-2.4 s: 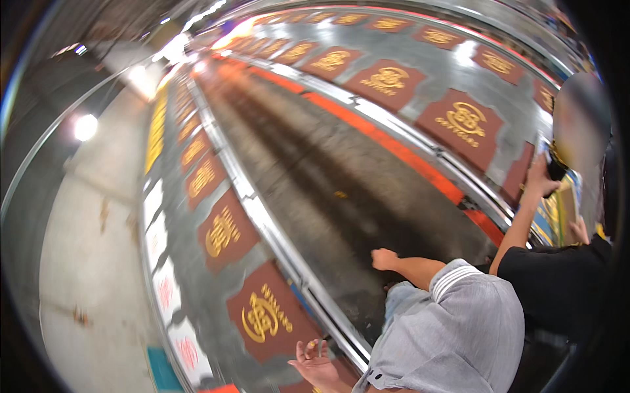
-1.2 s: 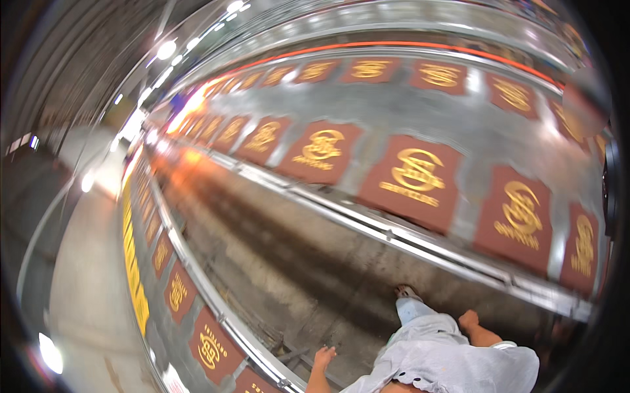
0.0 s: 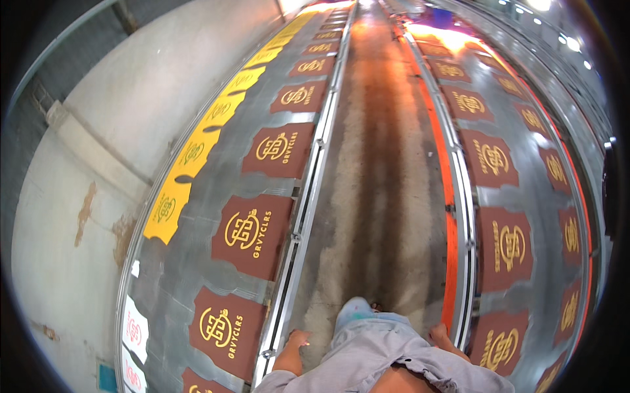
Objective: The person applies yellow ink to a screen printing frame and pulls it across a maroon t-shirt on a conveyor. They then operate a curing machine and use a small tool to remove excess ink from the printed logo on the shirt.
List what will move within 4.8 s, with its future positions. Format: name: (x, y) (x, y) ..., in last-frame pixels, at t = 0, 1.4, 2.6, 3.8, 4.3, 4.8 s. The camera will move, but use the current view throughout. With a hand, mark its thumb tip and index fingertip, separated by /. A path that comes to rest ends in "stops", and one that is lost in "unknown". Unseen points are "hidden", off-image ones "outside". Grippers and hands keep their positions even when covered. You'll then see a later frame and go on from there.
left hand: (310, 333)/(306, 339) (348, 129)/(346, 136) (360, 38)/(358, 40) (384, 27)/(381, 29) (380, 27)/(377, 29) (367, 24)/(365, 26)
right hand: (431, 337)/(432, 334) (413, 89)/(413, 91) (413, 36)/(414, 37) (413, 36)/(414, 36) (419, 28)/(419, 27) (391, 15)/(392, 15)

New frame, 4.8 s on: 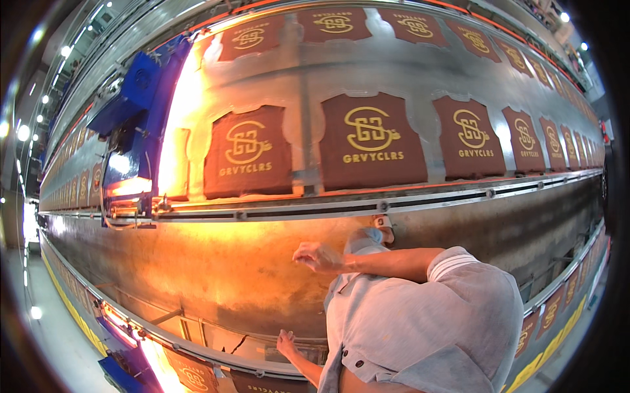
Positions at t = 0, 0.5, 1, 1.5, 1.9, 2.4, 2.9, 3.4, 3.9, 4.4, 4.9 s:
left hand: (281, 330)/(284, 330) (244, 326)/(249, 327) (221, 310)/(228, 313) (169, 273)/(175, 277) (172, 292)/(178, 295) (155, 279)/(160, 284) (74, 182)/(72, 183) (68, 166)/(67, 164) (87, 195)/(88, 192) (128, 292)/(131, 293) (117, 283)/(121, 284)
right hand: (299, 260)/(296, 258) (217, 264)/(215, 263) (158, 243)/(158, 243) (139, 234)/(139, 234) (106, 206)/(106, 207) (108, 193)/(109, 194) (107, 202)/(107, 202) (117, 206)/(116, 205) (112, 220)/(111, 220) (91, 201)/(92, 201) (82, 241)/(82, 240)

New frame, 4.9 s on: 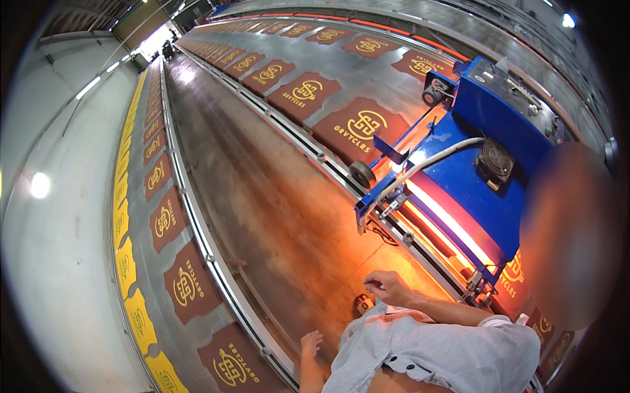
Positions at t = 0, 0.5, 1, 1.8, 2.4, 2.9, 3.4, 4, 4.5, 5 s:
thin wooden toothpick: hidden hidden hidden hidden hidden hidden hidden (471, 210) (459, 203) (452, 202)
left hand: (317, 332)/(318, 332) (297, 283)/(299, 285) (279, 238)/(280, 242) (276, 198)/(274, 200) (287, 197)/(290, 198) (347, 163)/(352, 160) (459, 212)/(463, 214) (463, 200)/(463, 198) (453, 193)/(454, 194) (447, 192)/(448, 192)
right hand: (369, 285)/(367, 281) (328, 192)/(325, 191) (369, 153)/(369, 152) (351, 168)/(354, 167) (381, 178)/(383, 178) (400, 215)/(401, 215) (466, 242)/(467, 240) (472, 213)/(473, 212) (459, 209)/(459, 207) (452, 206)/(452, 205)

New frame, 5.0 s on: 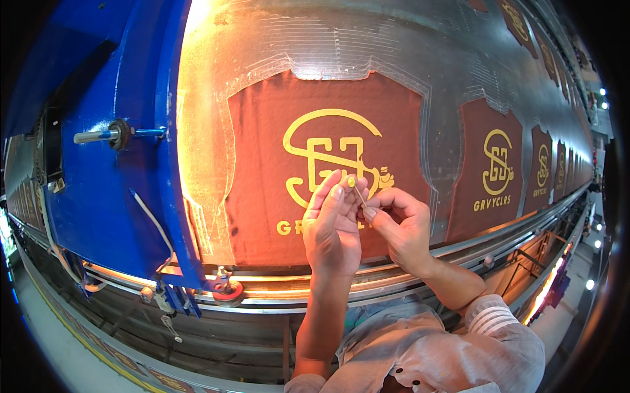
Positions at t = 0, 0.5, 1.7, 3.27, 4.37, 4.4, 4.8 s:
thin wooden toothpick: (360, 196) (358, 204) (302, 143) (304, 145) (232, 71) (227, 70) (228, 75)
left hand: (334, 190)/(336, 173) (251, 240)/(246, 221) (202, 301)/(185, 280) (201, 301)/(185, 280) (205, 292)/(192, 272) (206, 292)/(193, 272) (212, 290)/(197, 270)
right hand: (369, 210)/(367, 206) (366, 211)/(364, 206) (318, 146)/(315, 142) (321, 146)/(319, 143) (258, 93)/(240, 84) (249, 90)/(231, 82) (251, 96)/(233, 89)

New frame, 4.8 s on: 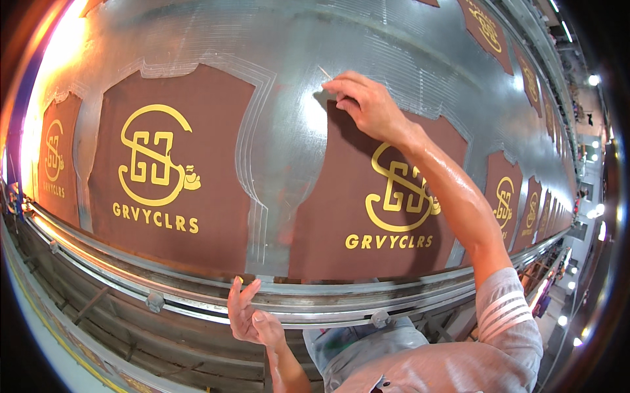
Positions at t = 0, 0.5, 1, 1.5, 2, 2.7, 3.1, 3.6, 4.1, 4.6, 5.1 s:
thin wooden toothpick: (326, 74) (325, 72) (353, 85) (444, 185) (450, 185) (446, 183) (445, 183) (446, 183) (444, 180) (446, 179) (393, 91)
maroon t-shirt panel with yellow logo: (389, 190) (394, 191) (398, 192) (394, 194) (402, 196) (401, 194) (403, 195) (405, 194) (406, 194) (409, 194) (423, 190)
left hand: (257, 311)/(233, 285) (263, 315)/(229, 281) (281, 290)/(253, 255) (322, 207)/(312, 194) (361, 162)/(353, 137) (354, 164)/(307, 119) (354, 171)/(304, 129) (350, 160)/(295, 122) (352, 160)/(317, 113) (367, 157)/(319, 109) (315, 168)/(229, 150)
right hand: (342, 103)/(327, 90) (348, 100)/(329, 90) (362, 109)/(350, 98) (462, 210)/(454, 196) (465, 211)/(457, 194) (459, 211)/(451, 194) (457, 211)/(450, 194) (454, 213)/(450, 192) (453, 211)/(448, 191) (452, 210)/(449, 189) (403, 133)/(390, 110)

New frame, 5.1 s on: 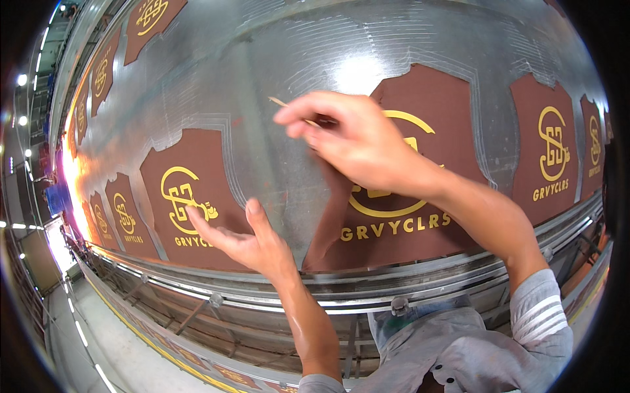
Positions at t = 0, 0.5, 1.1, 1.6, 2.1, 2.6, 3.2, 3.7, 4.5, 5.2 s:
thin wooden toothpick: (280, 102) (239, 83) (299, 114) (355, 147) (355, 150) (355, 151) (357, 152) (359, 153) (365, 154) (342, 165)
left hand: (250, 198)/(192, 207) (308, 164)/(221, 164) (321, 153)/(244, 153) (303, 193)/(234, 206) (285, 251)/(244, 267) (294, 253)/(251, 270) (296, 252)/(253, 268) unknown
right hand: (316, 135)/(287, 122) (261, 97)/(243, 92) (379, 80)/(373, 80) (374, 136)/(370, 135) (373, 141)/(371, 139) (374, 142)/(371, 139) (374, 143)/(373, 141) (376, 142)/(375, 141) (382, 145)/(380, 142) (363, 165)/(361, 164)

